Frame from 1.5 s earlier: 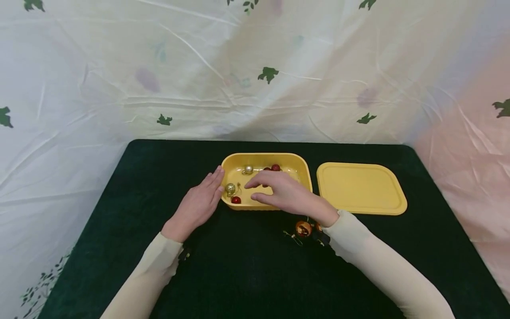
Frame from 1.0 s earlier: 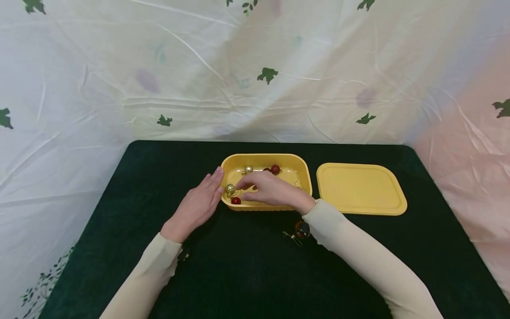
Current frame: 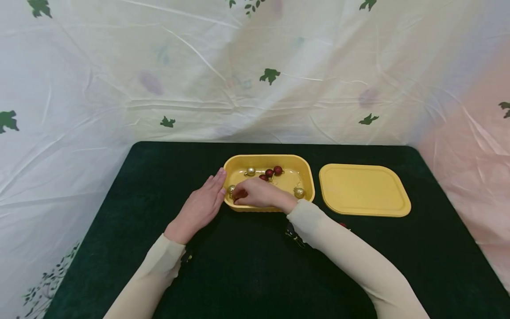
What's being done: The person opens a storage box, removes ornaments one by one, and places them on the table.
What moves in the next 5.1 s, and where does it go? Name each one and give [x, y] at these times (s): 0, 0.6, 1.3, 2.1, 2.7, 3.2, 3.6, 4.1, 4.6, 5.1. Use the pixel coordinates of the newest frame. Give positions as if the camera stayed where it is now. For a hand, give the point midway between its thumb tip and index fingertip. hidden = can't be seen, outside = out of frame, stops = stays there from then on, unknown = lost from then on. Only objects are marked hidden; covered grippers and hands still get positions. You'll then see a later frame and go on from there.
small shiny red ornament: [237, 200] [239, 198] [259, 186] [289, 186] [315, 192] [336, 195] [350, 200] [362, 210] [369, 221] [364, 226]
right hand: [234, 199] [237, 196] [258, 184] [288, 184] [315, 190] [337, 193] [352, 198] [363, 208] [370, 219] [364, 224]

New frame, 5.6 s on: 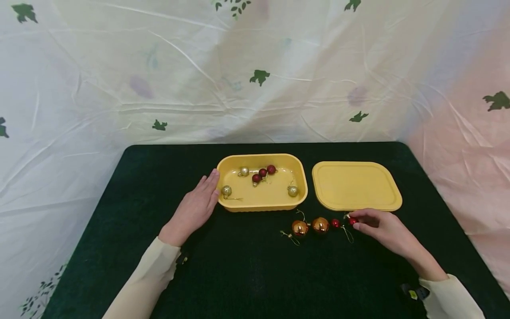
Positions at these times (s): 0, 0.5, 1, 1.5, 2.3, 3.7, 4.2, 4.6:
right hand: [353, 220] [353, 220] [352, 220] [352, 220] [327, 200] [267, 173] [271, 175] [270, 178]

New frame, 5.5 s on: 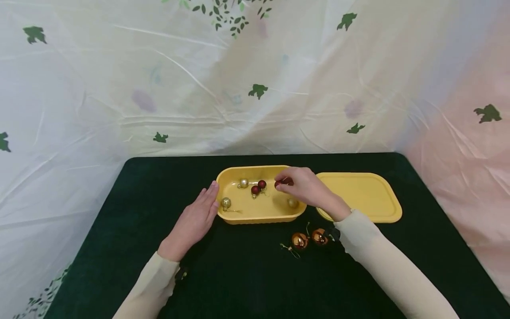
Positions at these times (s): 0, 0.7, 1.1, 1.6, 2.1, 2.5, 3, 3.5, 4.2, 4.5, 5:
small dark red ornament: [279, 184] [299, 187] [315, 191] [334, 198] [349, 205] [361, 213] [366, 221] [366, 225] [363, 228] stops
right hand: [276, 185] [298, 188] [315, 191] [333, 197] [349, 205] [361, 212] [367, 219] [365, 222] [362, 226] [362, 225] [361, 210]

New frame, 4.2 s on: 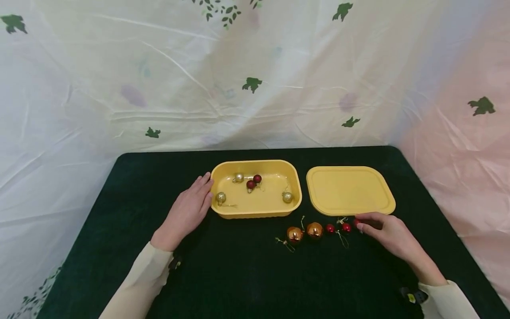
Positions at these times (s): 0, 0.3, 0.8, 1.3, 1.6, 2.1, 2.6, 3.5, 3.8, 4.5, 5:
small glittery gold ornament: [221, 198] [221, 198] [221, 198] [221, 198] [221, 198] [221, 198] [221, 198] [221, 197] [221, 197] [228, 191] [237, 187]
right hand: [356, 221] [357, 219] [355, 204] [305, 192] [263, 189] [231, 188] [222, 189] [220, 194] [220, 195] [227, 190] [236, 187]

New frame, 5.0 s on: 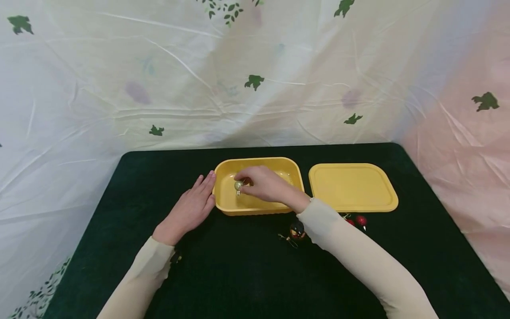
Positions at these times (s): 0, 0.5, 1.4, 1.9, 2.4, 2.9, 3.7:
small glittery gold ornament: [238, 185] [251, 189] [287, 221] [303, 238] [309, 255] [304, 258] [305, 259]
right hand: [237, 185] [249, 189] [286, 219] [301, 239] [307, 254] [303, 259] [306, 259]

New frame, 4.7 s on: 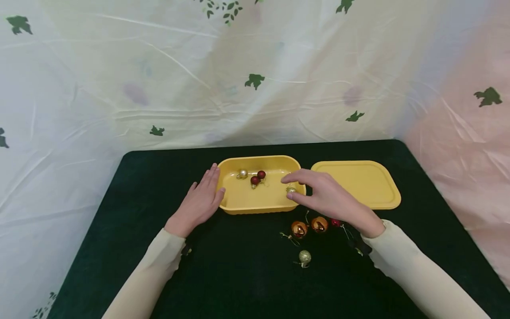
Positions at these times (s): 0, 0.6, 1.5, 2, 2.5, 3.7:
small dark red ornament: [255, 180] [255, 180] [256, 187] [256, 190] [255, 190] [274, 179]
right hand: [285, 189] [267, 184] [253, 184] [254, 189] [254, 191] [273, 180]

